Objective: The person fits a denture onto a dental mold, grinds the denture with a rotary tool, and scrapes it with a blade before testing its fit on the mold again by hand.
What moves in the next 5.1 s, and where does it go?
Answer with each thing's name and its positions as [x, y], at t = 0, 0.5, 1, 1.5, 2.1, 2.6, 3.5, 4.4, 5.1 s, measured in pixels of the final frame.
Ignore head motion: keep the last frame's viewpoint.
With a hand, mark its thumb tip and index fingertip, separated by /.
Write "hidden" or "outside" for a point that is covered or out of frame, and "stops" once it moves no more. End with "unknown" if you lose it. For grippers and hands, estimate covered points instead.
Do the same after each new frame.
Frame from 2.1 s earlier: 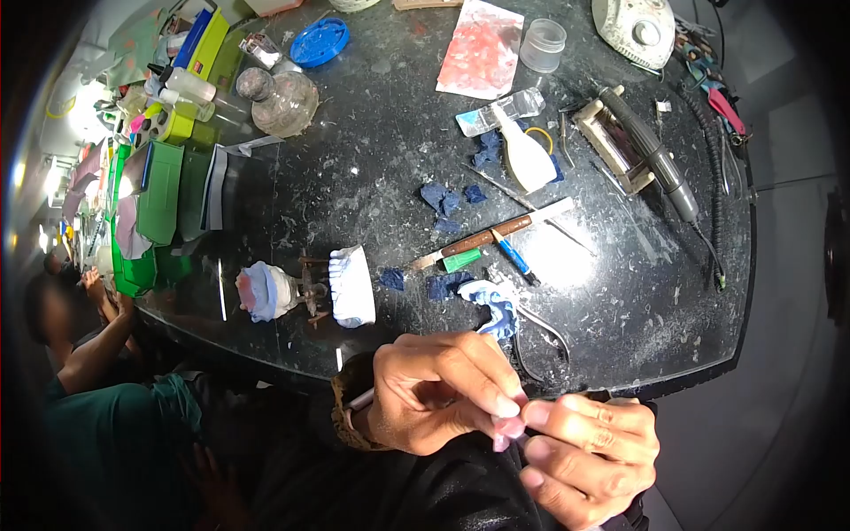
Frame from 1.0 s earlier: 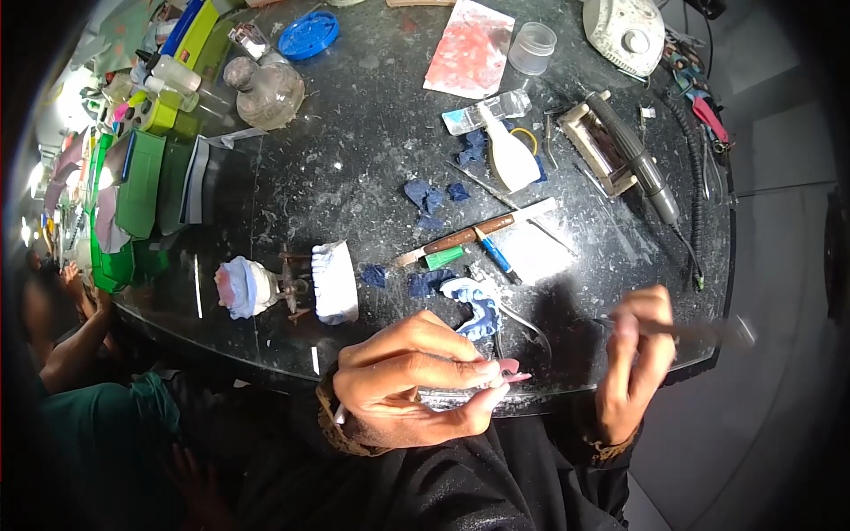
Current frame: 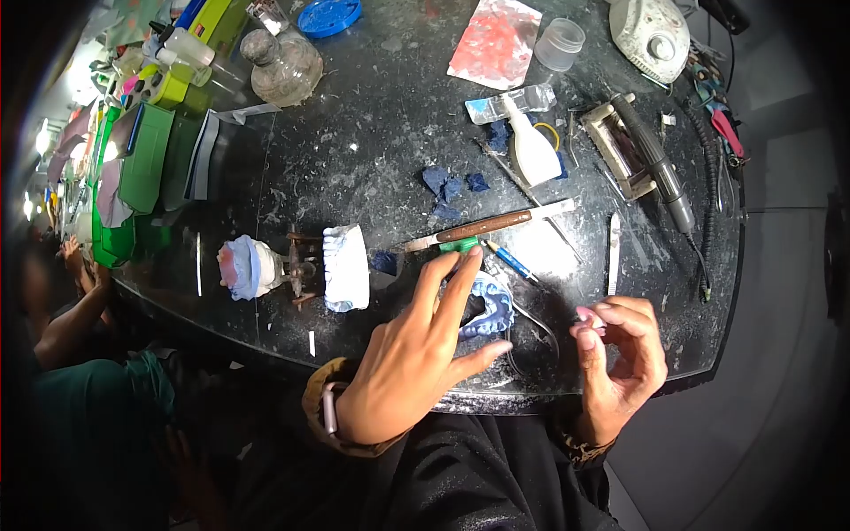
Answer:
pink partial denture: [588, 320] [505, 351] [515, 363] [531, 396] [537, 370] [517, 346] [519, 366] [534, 362] [541, 364]
blue horseshoe-shaped dental mold: [490, 305] [484, 339] [484, 360] [498, 388] [514, 371] [499, 338] [506, 358] [515, 361] [531, 379]
left hand: [491, 347]/[475, 253] [519, 375]/[488, 313] [500, 383]/[493, 315] [510, 407]/[515, 324] [525, 382]/[514, 329] [517, 370]/[519, 303] [519, 377]/[518, 324] [493, 342]/[522, 311] [495, 348]/[530, 343]
right hand: [576, 326]/[597, 308] [505, 353]/[528, 334] [497, 372]/[536, 354] [516, 439]/[513, 344] [522, 403]/[530, 320] [505, 364]/[541, 309] [515, 352]/[523, 308] [528, 382]/[518, 315] [537, 365]/[521, 330]

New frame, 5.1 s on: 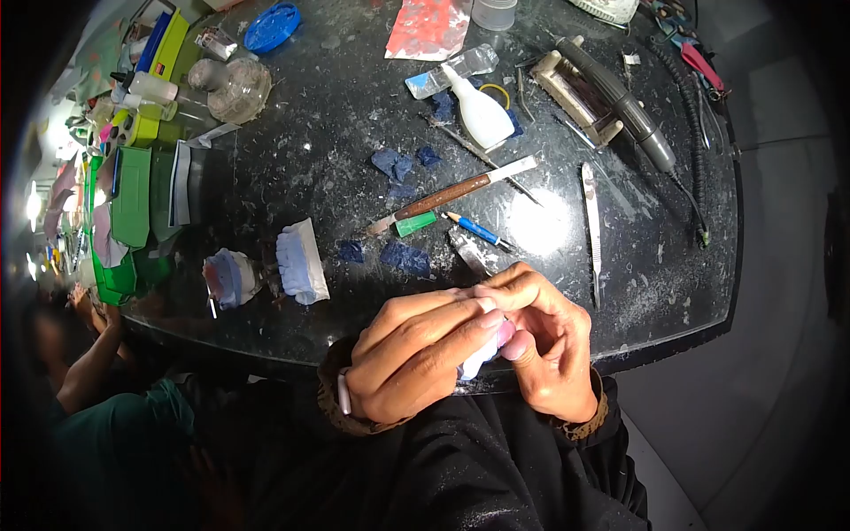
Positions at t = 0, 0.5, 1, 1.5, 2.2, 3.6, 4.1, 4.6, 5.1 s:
pink partial denture: [505, 333] [458, 327] [456, 326] [470, 315] [454, 326] [463, 317] [484, 311] [489, 312] [484, 355]
blue horseshoe-shaped dental mold: [483, 350] [425, 317] [421, 314] [441, 313] [419, 327] [427, 326] [428, 321] [427, 283] [427, 268]
left hand: [457, 321]/[484, 311] [450, 361]/[428, 274] [466, 355]/[449, 280] [482, 327]/[460, 276] [451, 392]/[446, 273] [480, 362]/[442, 279] [452, 325]/[429, 274] [422, 287]/[412, 248] [478, 361]/[468, 339]
right hand: [500, 335]/[477, 298] [462, 362]/[467, 294] [464, 360]/[466, 290] [483, 306]/[474, 276] [445, 396]/[467, 303] [456, 344]/[468, 284] [462, 328]/[492, 284] [492, 314]/[522, 289] [495, 361]/[504, 328]

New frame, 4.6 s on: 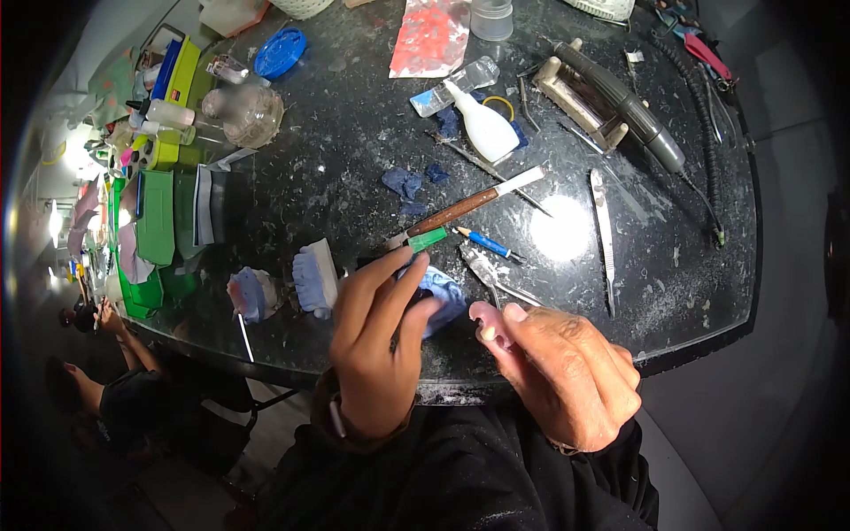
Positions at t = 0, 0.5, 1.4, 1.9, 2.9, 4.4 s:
pink partial denture: [489, 325] [484, 367] [389, 400] [410, 376] [425, 380] [424, 397]
gray rotary tool handpiece: [628, 112] [628, 112] [603, 218] [548, 340] [548, 344] [545, 349]
left hand: [432, 301]/[419, 264] [479, 373]/[466, 352] [386, 401]/[380, 380] [405, 369]/[402, 350] [426, 366]/[406, 361] [420, 372]/[395, 381]
right hand: [493, 327]/[519, 303] [496, 373]/[500, 342] [541, 258]/[577, 193] [439, 383]/[544, 335] [440, 379]/[546, 344] [431, 401]/[521, 333]

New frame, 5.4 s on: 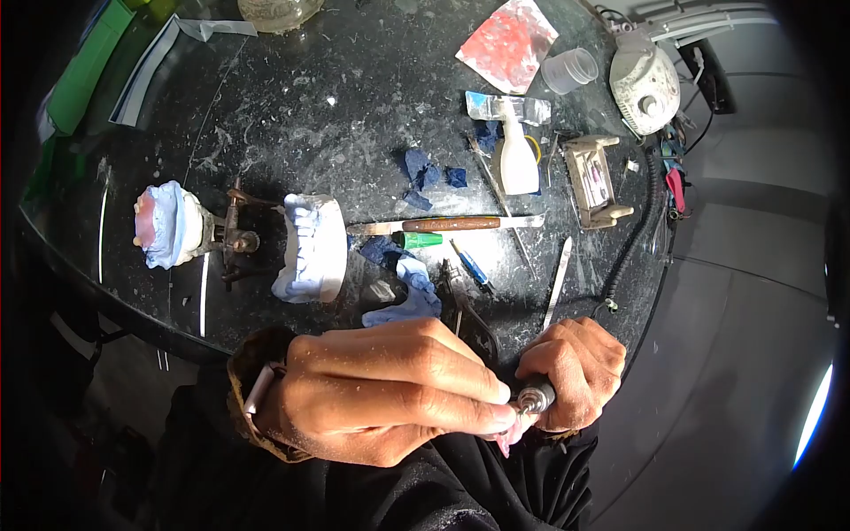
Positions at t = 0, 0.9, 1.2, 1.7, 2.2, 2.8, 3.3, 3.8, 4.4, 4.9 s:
pink partial denture: [511, 431] [509, 427] [509, 425] [509, 424] [508, 374] [502, 352] [517, 305] [540, 289] [523, 365] [529, 364]
blue horseshoe-shaped dental mold: [414, 293] [414, 293] [414, 293] [414, 293] [414, 293] [414, 293] [414, 293] [422, 302] [475, 343] [478, 353]
gray rotary tool handpiece: [546, 389] [547, 384] [546, 383] [541, 383] [673, 283] [616, 172] [621, 209] stops
left hand: [477, 401]/[495, 425] [470, 398]/[497, 417] [477, 407]/[496, 421] [479, 402]/[496, 413] [475, 387]/[480, 382] [492, 375]/[462, 357] [453, 353]/[460, 282] [418, 331]/[432, 267] [511, 360]/[512, 318] [496, 392]/[497, 312]
right hand: [463, 421]/[535, 368] [465, 414]/[532, 362] [476, 418]/[528, 359] [464, 415]/[529, 361] [676, 284]/[690, 266] [619, 184]/[639, 157] [529, 317]/[528, 303] [535, 302]/[551, 277] [514, 376]/[552, 358] [519, 369]/[553, 353]

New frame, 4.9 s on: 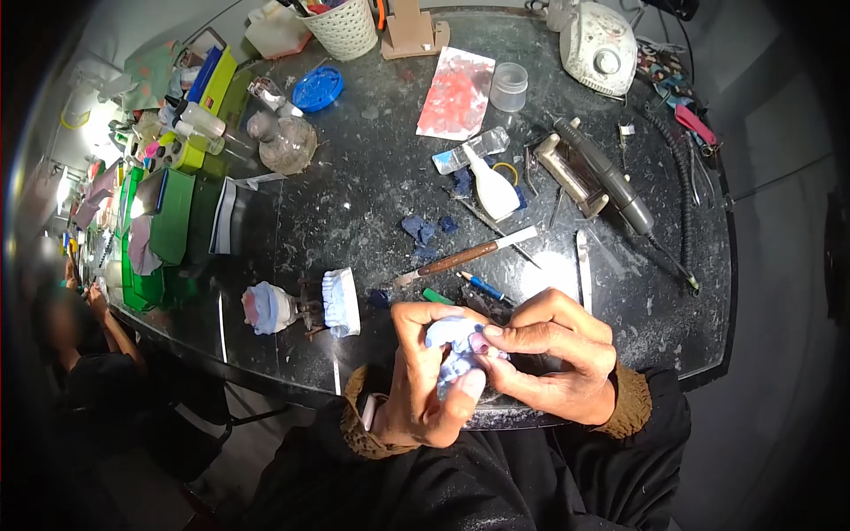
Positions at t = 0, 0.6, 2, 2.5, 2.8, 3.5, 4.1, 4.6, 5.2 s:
pink partial denture: [483, 346] [480, 361] [473, 333] [484, 350] [473, 332] [493, 339] [463, 336] [458, 338] [465, 326]
blue horseshoe-shaped dental mold: [457, 348] [449, 359] [458, 327] [468, 344] [449, 331] [472, 351] [437, 330] [459, 328] [447, 329]
left hand: [472, 377]/[449, 309] [471, 375]/[448, 327] [470, 352]/[466, 293] [494, 362]/[470, 313] [483, 350]/[454, 294] [457, 334]/[473, 311] [457, 358]/[454, 292] [469, 351]/[459, 305] [460, 348]/[435, 286]
right hand: [488, 355]/[492, 332] [483, 386]/[467, 310] [482, 373]/[484, 288] [490, 334]/[484, 309] [474, 366]/[470, 298] [475, 346]/[482, 337] [474, 348]/[466, 299] [472, 344]/[460, 282] [469, 341]/[466, 284]

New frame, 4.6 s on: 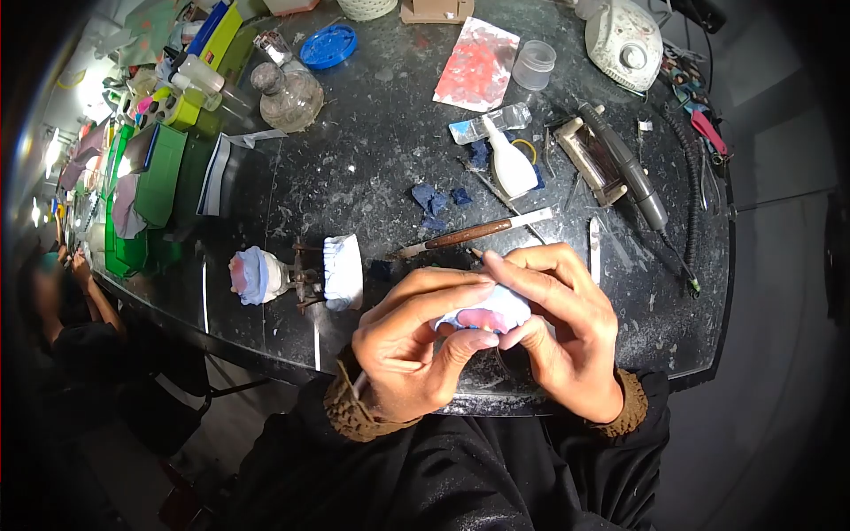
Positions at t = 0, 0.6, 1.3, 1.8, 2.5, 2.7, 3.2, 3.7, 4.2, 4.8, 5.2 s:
pink partial denture: [482, 320] [491, 308] [485, 315] [485, 329] [465, 398] [468, 395] [476, 381] [478, 389] [496, 364] [534, 327] [518, 343]
blue horseshoe-shaped dental mold: [483, 309] [472, 310] [463, 332] [463, 344] [452, 404] [456, 398] [461, 387] [465, 393] [447, 356] [461, 320] [484, 301]
left hand: [492, 336]/[487, 284] [483, 332]/[462, 261] [484, 352]/[454, 275] [493, 406]/[475, 265] [456, 436]/[461, 378] [466, 430]/[473, 366] [471, 422]/[472, 334] [476, 424]/[474, 347] [447, 379]/[467, 332] [478, 358]/[460, 309] [506, 356]/[508, 325]
right hand: [493, 327]/[491, 258] [491, 324]/[496, 261] [489, 343]/[498, 287] [491, 340]/[504, 303] [480, 411]/[481, 383] [477, 403]/[483, 377] [481, 390]/[487, 364] [479, 399]/[486, 366] [497, 371]/[509, 351] [537, 330]/[533, 281] [544, 373]/[527, 297]

